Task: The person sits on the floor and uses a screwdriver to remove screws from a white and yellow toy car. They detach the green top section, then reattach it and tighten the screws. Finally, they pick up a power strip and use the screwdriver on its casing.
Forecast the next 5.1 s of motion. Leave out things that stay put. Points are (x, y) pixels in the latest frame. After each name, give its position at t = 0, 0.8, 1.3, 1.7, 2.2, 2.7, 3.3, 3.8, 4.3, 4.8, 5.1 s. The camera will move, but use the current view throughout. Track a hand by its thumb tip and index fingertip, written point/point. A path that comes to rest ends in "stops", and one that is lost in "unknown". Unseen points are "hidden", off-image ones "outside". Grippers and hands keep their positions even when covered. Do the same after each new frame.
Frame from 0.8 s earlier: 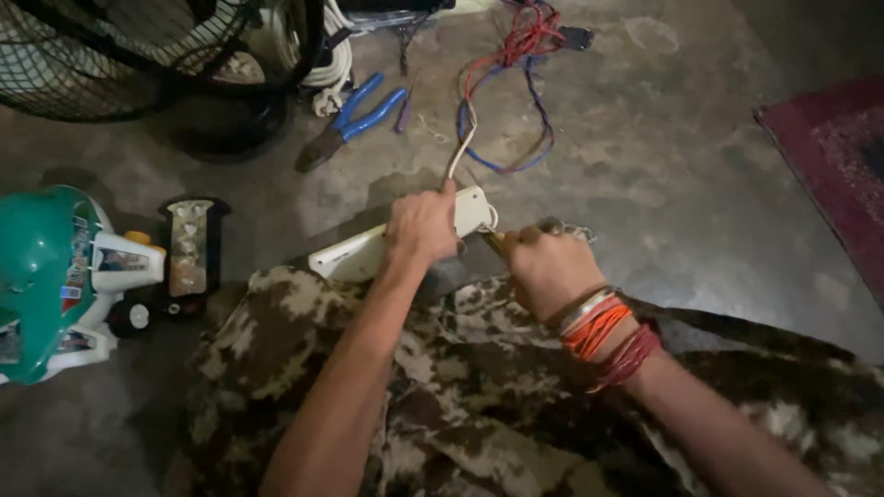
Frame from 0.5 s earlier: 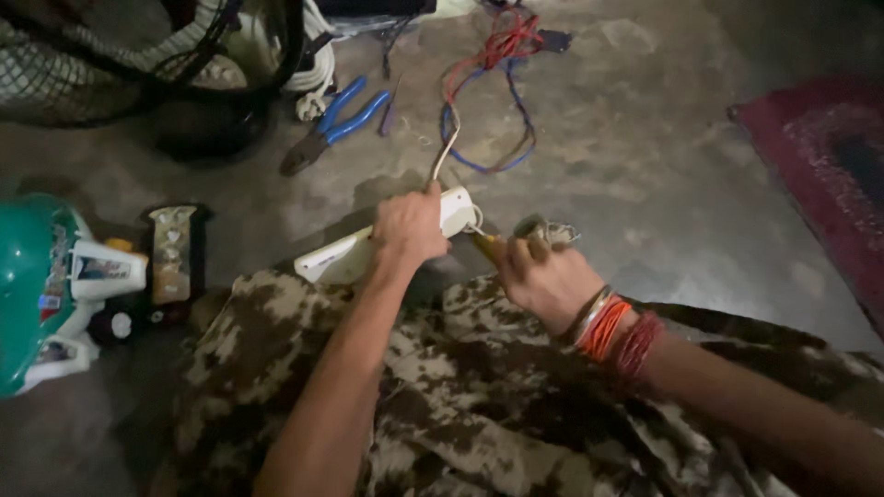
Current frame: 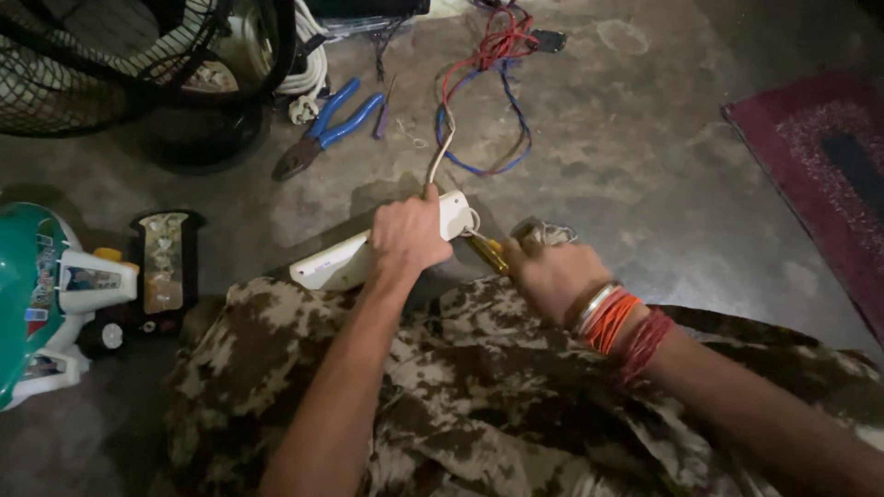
green and yellow screwdriver: (497, 248) (493, 252) (490, 248) (495, 252) (509, 260) (531, 210) (531, 205) (541, 206) stops
translucent amber tester screwdriver: (496, 261) (496, 261) (496, 261) (496, 261) (496, 261) (496, 261) (537, 235) (537, 238) (537, 238) (535, 238) (529, 242)
right hand: (517, 269)/(507, 244) (514, 284)/(504, 248) (515, 267)/(512, 252) (498, 252)/(506, 252) (507, 249)/(514, 228) (548, 226)/(556, 211) (553, 218)/(544, 229) (538, 237)/(545, 238) (533, 242)/(541, 237) (519, 247)/(537, 232) (511, 255)/(528, 238)

